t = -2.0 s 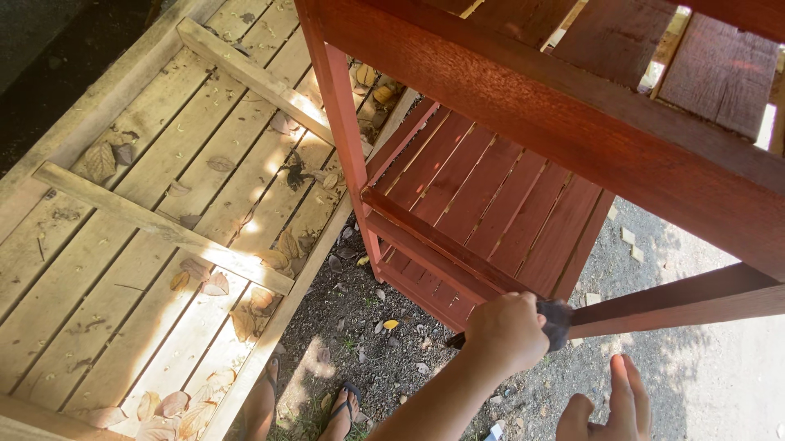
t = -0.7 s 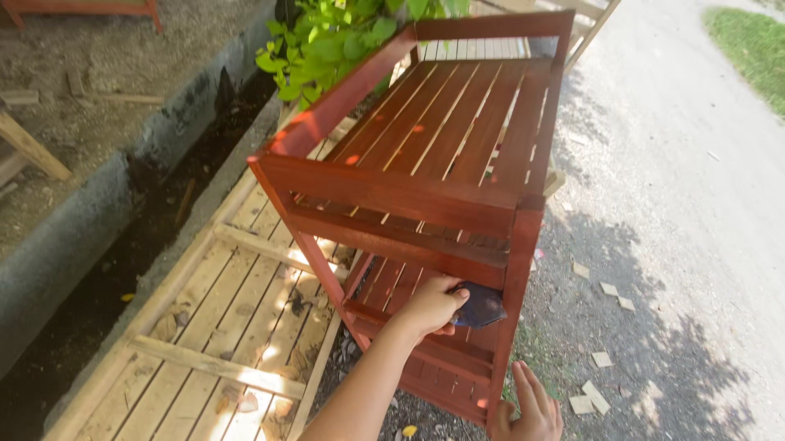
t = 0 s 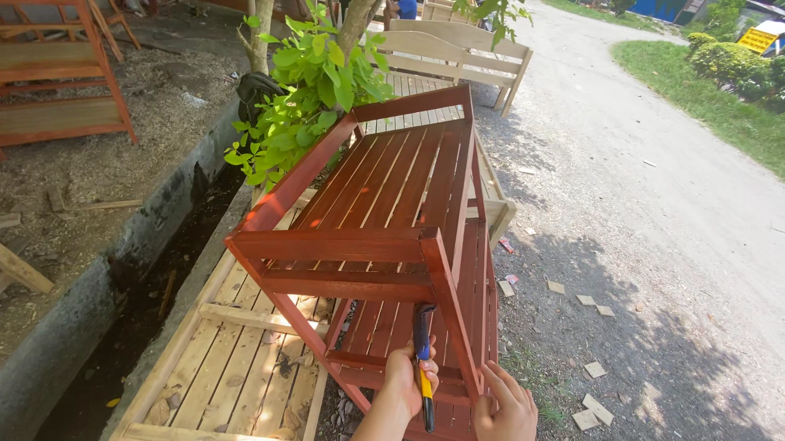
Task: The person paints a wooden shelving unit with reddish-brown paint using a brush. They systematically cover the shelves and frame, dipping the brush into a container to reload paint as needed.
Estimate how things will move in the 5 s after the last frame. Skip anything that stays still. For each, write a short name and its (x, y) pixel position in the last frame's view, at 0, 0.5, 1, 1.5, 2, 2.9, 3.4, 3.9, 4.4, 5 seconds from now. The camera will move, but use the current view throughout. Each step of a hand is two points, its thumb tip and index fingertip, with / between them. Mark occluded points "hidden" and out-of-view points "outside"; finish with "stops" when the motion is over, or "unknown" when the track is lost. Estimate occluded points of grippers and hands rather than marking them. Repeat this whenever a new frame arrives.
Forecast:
paintbrush with yellow and black handle: (422, 355) (505, 361) (579, 334) (583, 273) (583, 234) (498, 169) (457, 160) (429, 158) (408, 175) (398, 195)
left hand: (413, 340)/(431, 340) (511, 366)/(499, 363) (598, 343)/(575, 341) (597, 282)/(597, 293) (585, 235)/(587, 244) (501, 166)/(498, 178) (447, 163)/(446, 168) (421, 167)/(421, 172) (399, 196)/(388, 200) (402, 198)/(389, 204)
right hand: (492, 396)/(486, 365) (541, 390)/(531, 372) (589, 369)/(582, 366) (594, 299)/(584, 300) (589, 251)/(582, 253) (511, 179)/(505, 181) (472, 166)/(467, 157) (438, 151)/(433, 151) (409, 172)/(408, 175) (398, 193)/(399, 195)

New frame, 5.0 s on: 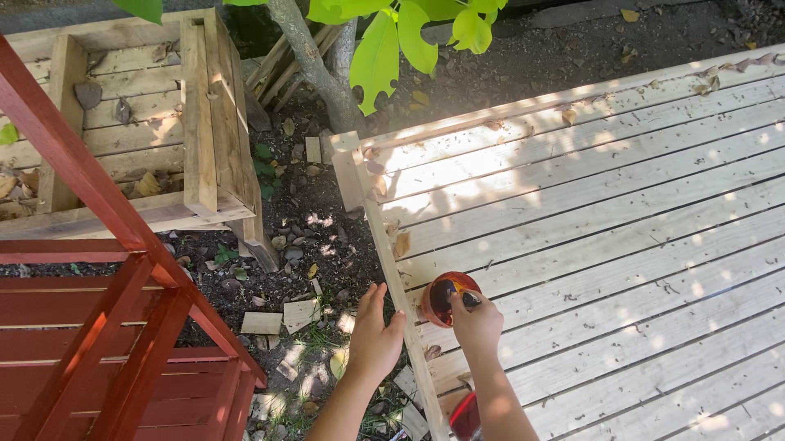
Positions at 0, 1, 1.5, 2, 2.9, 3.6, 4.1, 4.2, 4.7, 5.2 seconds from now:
paintbrush with yellow and black handle: (455, 295) (484, 302) (499, 298) (349, 315) outside outside outside outside outside outside
left hand: (399, 312)/(379, 284) (415, 321)/(399, 290) (353, 337)/(346, 305) outside outside outside outside outside outside outside
right hand: (455, 294)/(462, 296) (494, 309)/(492, 301) (505, 291)/(497, 287) (373, 331)/(352, 310) outside outside outside outside outside outside

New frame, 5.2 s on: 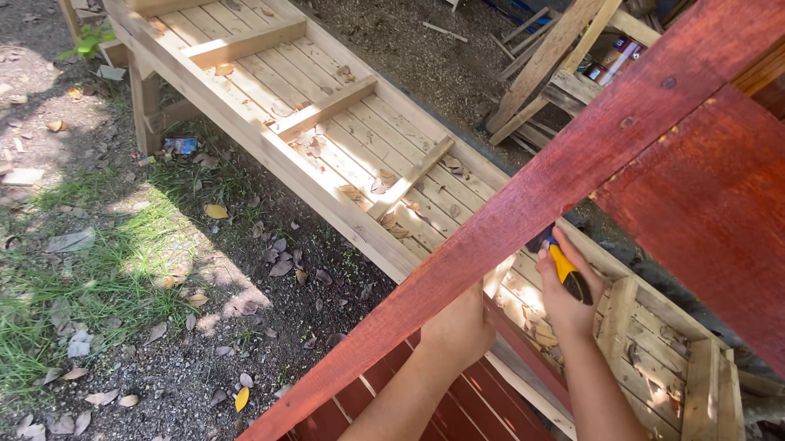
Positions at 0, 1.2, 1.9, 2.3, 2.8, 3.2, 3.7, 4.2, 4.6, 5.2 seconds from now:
paintbrush with yellow and black handle: (553, 252) (579, 225) (580, 219) (507, 293) (538, 238) (506, 254) (494, 262) (515, 243) (496, 272) (581, 213)
left hand: (481, 307)/(481, 265) (479, 290)/(477, 256) (482, 289)/(474, 244) (480, 310)/(476, 282) (477, 331)/(460, 272) (468, 327)/(448, 264) (462, 326)/(442, 266) (453, 349)/(440, 282) (450, 362)/(442, 293) (469, 350)/(459, 282)
right hand: (540, 254)/(554, 232) (589, 212)/(564, 196) (587, 223)/(565, 198) (512, 276)/(492, 265) (530, 240)/(529, 224) (499, 252)/(496, 241) (507, 265)/(480, 253) (495, 246)/(499, 235) (484, 268)/(489, 261) (570, 213)/(572, 197)

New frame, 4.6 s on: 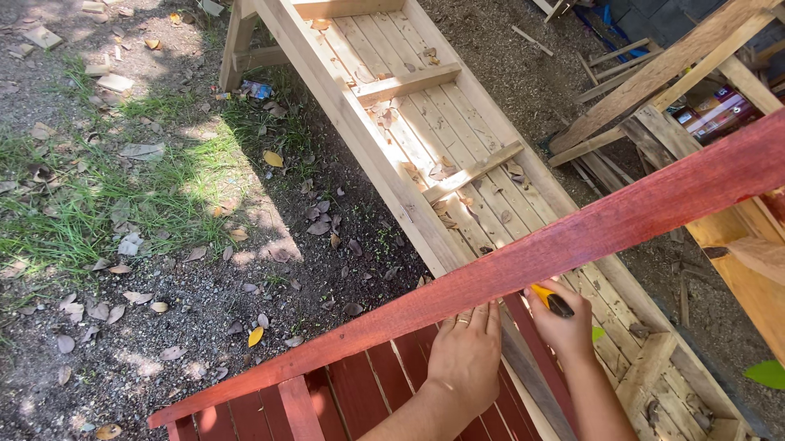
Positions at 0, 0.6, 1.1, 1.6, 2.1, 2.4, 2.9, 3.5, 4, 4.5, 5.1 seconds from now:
paintbrush with yellow and black handle: (543, 294) (659, 258) (526, 295) (525, 288) (541, 318) (519, 315) (529, 379) (511, 325) (546, 403) outside outside
left hand: (482, 367)/(489, 297) (505, 361)/(511, 292) (495, 365)/(498, 300) (484, 390)/(477, 324) (489, 395)/(482, 329) (479, 395)/(480, 333) (488, 410)/(495, 347) (477, 389)/(479, 330) outside/(513, 379) outside outside
right hand: (532, 286)/(538, 281) (647, 255)/(654, 240) (535, 290)/(524, 271) (522, 291)/(523, 273) (537, 316)/(543, 303) (511, 317)/(519, 303) (520, 383)/(529, 366) (501, 325)/(511, 309) (538, 406)/(552, 392) outside outside

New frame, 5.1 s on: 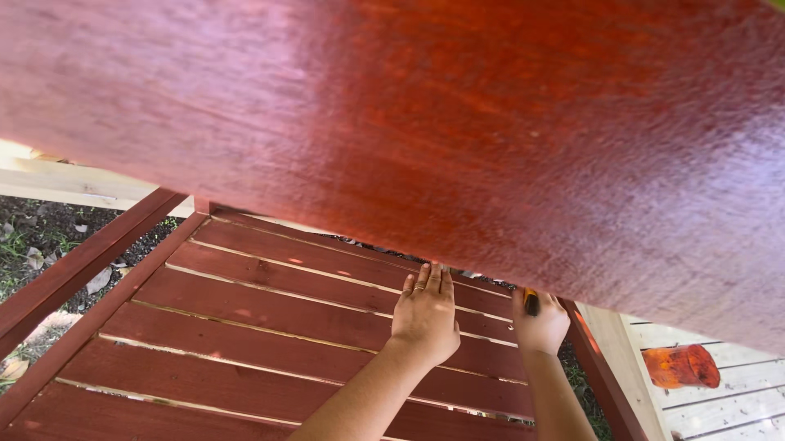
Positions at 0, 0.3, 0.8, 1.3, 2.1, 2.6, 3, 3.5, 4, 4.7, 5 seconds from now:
paintbrush with yellow and black handle: (530, 299) (537, 322) (540, 332) (548, 330) (561, 328) (562, 317) (464, 266) (439, 258) (507, 293) (481, 307) (445, 278)
left hand: (447, 316)/(439, 267) (453, 324)/(442, 278) (445, 325)/(438, 288) (446, 327)/(445, 300) (424, 312)/(419, 287) (415, 300)/(405, 260) (377, 298)/(369, 246) (356, 298)/(339, 245) (380, 291)/(364, 238) (352, 302)/(343, 251) (326, 298)/(316, 244)
right hand: (518, 286)/(531, 289) (530, 304)/(542, 309) (529, 312)/(536, 312) (535, 311)/(566, 298) (547, 299)/(557, 297) (544, 294)/(549, 298) (454, 268)/(456, 255) (434, 265)/(435, 254) (500, 276)/(506, 269) (468, 283)/(473, 279) (436, 265)/(441, 264)

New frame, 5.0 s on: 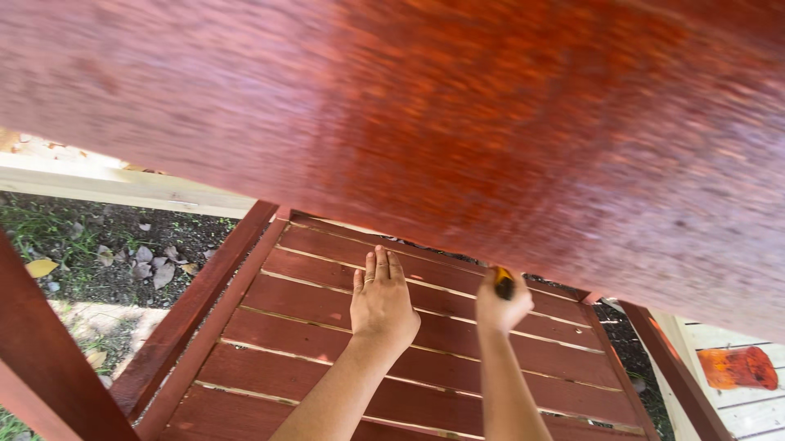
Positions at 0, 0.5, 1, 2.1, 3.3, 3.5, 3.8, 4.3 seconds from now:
paintbrush with yellow and black handle: (503, 281) (380, 233) (464, 240) (606, 306) (487, 248) (424, 231) (367, 212) (359, 206)
left hand: (398, 302)/(385, 249) (343, 295)/(322, 239) (391, 302)/(367, 247) (454, 298)/(439, 245) (398, 294)/(375, 236) (371, 289)/(339, 236) (330, 280)/(290, 237) (323, 284)/(280, 235)
right hand: (494, 267)/(498, 266) (369, 236)/(368, 225) (459, 245)/(457, 234) (602, 292)/(607, 285) (475, 249)/(479, 239) (413, 230)/(414, 220) (356, 214)/(354, 204) (343, 206)/(342, 194)

